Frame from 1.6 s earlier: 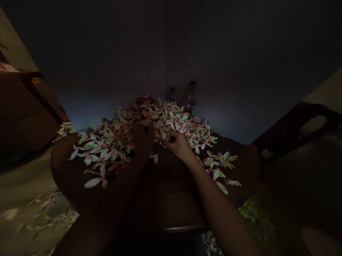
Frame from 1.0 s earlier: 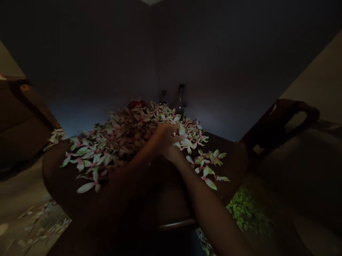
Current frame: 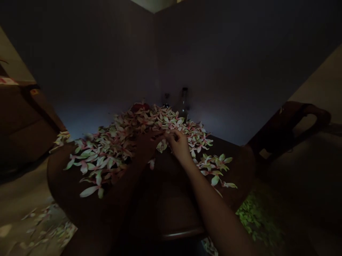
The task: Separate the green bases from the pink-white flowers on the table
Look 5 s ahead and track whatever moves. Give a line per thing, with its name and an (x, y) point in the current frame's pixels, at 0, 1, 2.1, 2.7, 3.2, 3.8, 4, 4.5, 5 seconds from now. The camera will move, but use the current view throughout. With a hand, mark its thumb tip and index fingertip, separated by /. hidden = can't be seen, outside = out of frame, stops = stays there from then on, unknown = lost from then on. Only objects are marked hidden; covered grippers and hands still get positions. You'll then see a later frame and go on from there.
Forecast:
pink-white flower: (163, 142) (165, 140) (163, 142) (159, 145) (164, 138) (163, 140) (162, 140) (169, 138) (206, 165)
left hand: (164, 135)/(165, 132) (165, 137)/(166, 137) (161, 133)/(161, 141) (155, 133)/(157, 135) (162, 133)/(164, 134) (153, 135)/(153, 137) (149, 133)/(148, 136) (137, 128)/(137, 131) (148, 131)/(150, 133)
right hand: (166, 133)/(166, 135) (166, 135)/(167, 139) (166, 135)/(165, 134) (156, 140)/(156, 144) (164, 135)/(167, 135) (164, 139)/(166, 142) (166, 140)/(168, 144) (172, 145)/(175, 148) (204, 158)/(210, 160)

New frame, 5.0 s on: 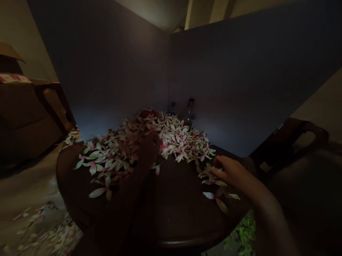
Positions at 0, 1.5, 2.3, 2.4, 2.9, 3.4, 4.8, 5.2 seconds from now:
pink-white flower: hidden (170, 151) (173, 151) (173, 150) (173, 150) (173, 148) (172, 146) (209, 170)
left hand: (157, 138)/(159, 140) (171, 148)/(172, 148) (172, 149)/(175, 150) (171, 148)/(173, 148) (171, 146)/(173, 148) (170, 145)/(172, 145) unknown
right hand: (209, 168)/(216, 170) (173, 145)/(170, 146) (174, 144)/(173, 151) (174, 144)/(173, 149) (174, 144)/(173, 145) (174, 143)/(175, 144) (179, 147)/(179, 149) (213, 169)/(212, 169)

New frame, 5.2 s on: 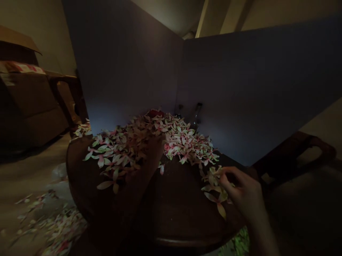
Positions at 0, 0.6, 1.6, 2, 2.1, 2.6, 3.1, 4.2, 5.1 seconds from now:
pink-white flower: hidden (173, 145) (178, 150) (179, 150) (179, 150) (179, 150) (178, 149) (212, 173) hidden
right hand: (219, 173)/(218, 173) (177, 143)/(176, 152) (182, 147)/(179, 155) (182, 148)/(179, 155) (182, 148)/(179, 155) (182, 147)/(180, 155) (182, 147)/(180, 147) (215, 165)/(215, 167) (181, 145)/(179, 150)

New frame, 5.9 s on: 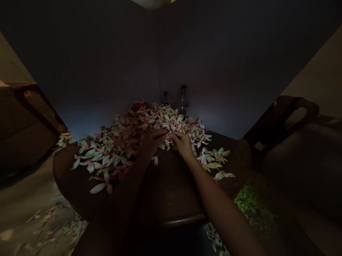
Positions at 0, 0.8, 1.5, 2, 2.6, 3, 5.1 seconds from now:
pink-white flower: (168, 137) (168, 138) (167, 139) (174, 136) (179, 173) stops
pink-white flower: hidden hidden hidden hidden hidden (166, 138) (203, 146)
left hand: (167, 136)/(167, 133) (167, 136)/(167, 135) (165, 135)/(167, 136) (150, 137)/(148, 135) (154, 127)/(156, 132) (166, 136)/(169, 134) (147, 129)/(147, 129)
right hand: (169, 134)/(168, 139) (169, 135)/(169, 136) (170, 139)/(169, 139) (180, 136)/(180, 137) (182, 146)/(183, 146) (169, 134)/(169, 137) (205, 144)/(207, 147)

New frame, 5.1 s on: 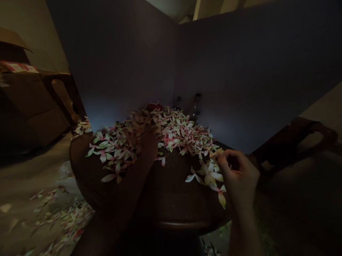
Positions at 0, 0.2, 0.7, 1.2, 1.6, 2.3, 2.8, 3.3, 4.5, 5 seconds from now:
pink-white flower: (215, 155) (211, 170) (211, 170) (211, 170) (211, 170) hidden hidden hidden hidden hidden
pink-white flower: hidden hidden (177, 141) (179, 142) (176, 142) (211, 163) (214, 171) stops
pink-white flower: hidden hidden hidden hidden hidden hidden (175, 139) (180, 144) (182, 144) (182, 142)
left hand: (161, 130)/(160, 130) (164, 128)/(166, 130) (177, 139)/(179, 138) (178, 140)/(179, 138) (175, 137)/(176, 139) (157, 126)/(157, 128) (173, 133)/(176, 132) (178, 140)/(182, 138) (180, 141)/(182, 140) (179, 141)/(180, 138)
right hand: (218, 153)/(219, 157) (205, 167)/(207, 167) (177, 137)/(179, 139) (180, 139)/(182, 140) (179, 138)/(178, 140) (214, 159)/(216, 161) (179, 135)/(178, 139) (181, 138)/(180, 142) (183, 140)/(181, 144) (183, 139)/(183, 141)

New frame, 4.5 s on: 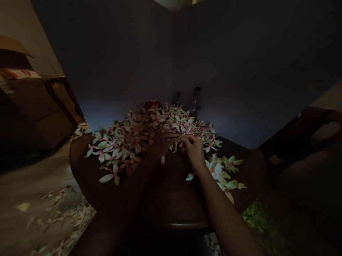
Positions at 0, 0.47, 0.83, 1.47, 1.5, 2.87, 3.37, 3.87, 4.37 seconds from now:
pink-white flower: (179, 141) (180, 139) (179, 139) (214, 158) (214, 160) (229, 192) stops
pink-white flower: hidden hidden hidden hidden hidden (178, 139) (170, 140) (209, 166) (209, 167)
left hand: (179, 138)/(181, 137) (178, 138)/(179, 135) (178, 137)/(179, 136) (161, 128)/(161, 128) (162, 128)/(162, 128) (178, 137)/(180, 135) unknown
right hand: (182, 137)/(180, 141) (182, 136)/(182, 138) (181, 138)/(179, 138) (217, 161)/(218, 161) (217, 162)/(218, 162) (180, 137)/(179, 138) (179, 139)/(179, 140) (213, 161)/(213, 164) (169, 129)/(168, 132)

